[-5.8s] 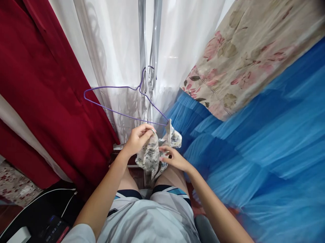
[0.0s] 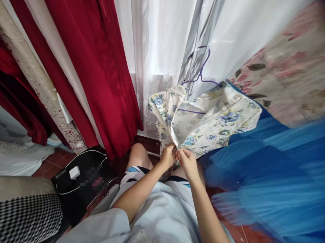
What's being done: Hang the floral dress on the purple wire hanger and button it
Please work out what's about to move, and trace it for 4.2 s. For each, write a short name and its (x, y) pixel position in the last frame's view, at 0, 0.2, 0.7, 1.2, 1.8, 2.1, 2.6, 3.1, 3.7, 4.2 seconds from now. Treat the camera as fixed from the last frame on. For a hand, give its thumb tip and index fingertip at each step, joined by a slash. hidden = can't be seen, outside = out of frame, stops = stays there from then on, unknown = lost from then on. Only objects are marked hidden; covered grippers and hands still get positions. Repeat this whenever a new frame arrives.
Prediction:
floral dress: (196, 128) (186, 121) (180, 125) (185, 129) (184, 125) (202, 128) (208, 123) (216, 133) (193, 168) (185, 144)
left hand: (178, 152)/(180, 149) (176, 152)/(178, 152) (179, 156)/(175, 158) (188, 104)/(191, 99) (147, 99)/(148, 104) (166, 119)/(166, 121) (191, 123)/(190, 126) (209, 146)/(208, 151) (191, 152)/(185, 159) (153, 127)/(146, 131)
right hand: (178, 152)/(177, 157) (183, 138)/(181, 139) (196, 97)/(192, 100) (195, 105)/(195, 109) (195, 134)/(196, 138) (215, 140)/(212, 143) (194, 151)/(195, 155) (190, 157)/(187, 154) (201, 153)/(196, 153) (229, 125)/(231, 130)

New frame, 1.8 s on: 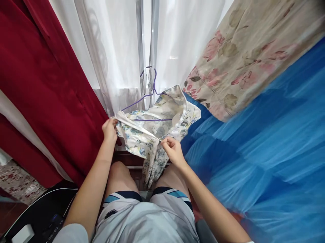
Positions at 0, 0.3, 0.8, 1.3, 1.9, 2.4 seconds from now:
floral dress: (152, 135) (169, 134) (171, 129) (179, 138) (165, 179) (154, 155)
left hand: (112, 115)/(115, 120) (137, 131)/(138, 133) (155, 134)/(157, 136) (174, 153)/(175, 157) (162, 162)/(158, 170) (122, 144)/(116, 149)
right hand: (163, 142)/(164, 146) (180, 143)/(179, 147) (167, 157)/(169, 162) (165, 164)/(162, 162) (167, 163)/(164, 163) (184, 130)/(187, 133)

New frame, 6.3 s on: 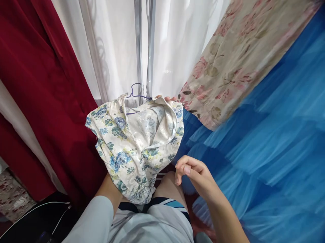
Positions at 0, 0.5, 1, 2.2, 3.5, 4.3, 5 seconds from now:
floral dress: hidden (141, 158) (136, 156) (143, 148) (145, 147) (151, 147) (149, 177)
right hand: (183, 167)/(177, 169) (166, 166)/(162, 170) (145, 171)/(151, 174) (151, 139)/(151, 140) (148, 124)/(154, 125) (167, 148)/(167, 140) (154, 158)/(151, 158)

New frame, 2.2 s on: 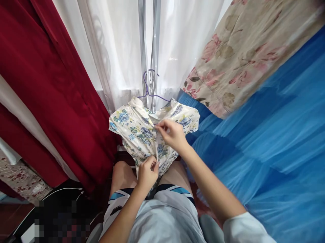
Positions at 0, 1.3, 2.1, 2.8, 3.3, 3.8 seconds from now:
floral dress: (150, 138) (152, 137) (156, 137) (157, 166) (188, 142) (166, 139)
left hand: (157, 164)/(156, 167) (153, 109)/(150, 113) (124, 125)/(124, 129) (167, 134)/(167, 137) (177, 172)/(176, 171) (147, 164)/(150, 156)
right hand: (158, 129)/(158, 130) (155, 113)/(162, 114) (174, 138)/(173, 130) (162, 147)/(159, 148) (183, 113)/(189, 112) (165, 101)/(168, 101)

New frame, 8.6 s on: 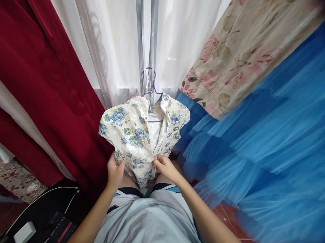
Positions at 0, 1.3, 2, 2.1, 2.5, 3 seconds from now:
floral dress: (142, 138) (150, 136) (154, 126) (159, 134) (163, 134) (179, 151)
left hand: (125, 159)/(121, 153) (151, 130)/(152, 124) (107, 108)/(110, 110) (115, 118)/(118, 121) (142, 128)/(143, 131) (173, 154)/(172, 158)
right hand: (154, 163)/(154, 167) (159, 109)/(158, 114) (161, 123)/(164, 129) (164, 127)/(167, 132) (175, 144)/(175, 149) (162, 168)/(158, 159)

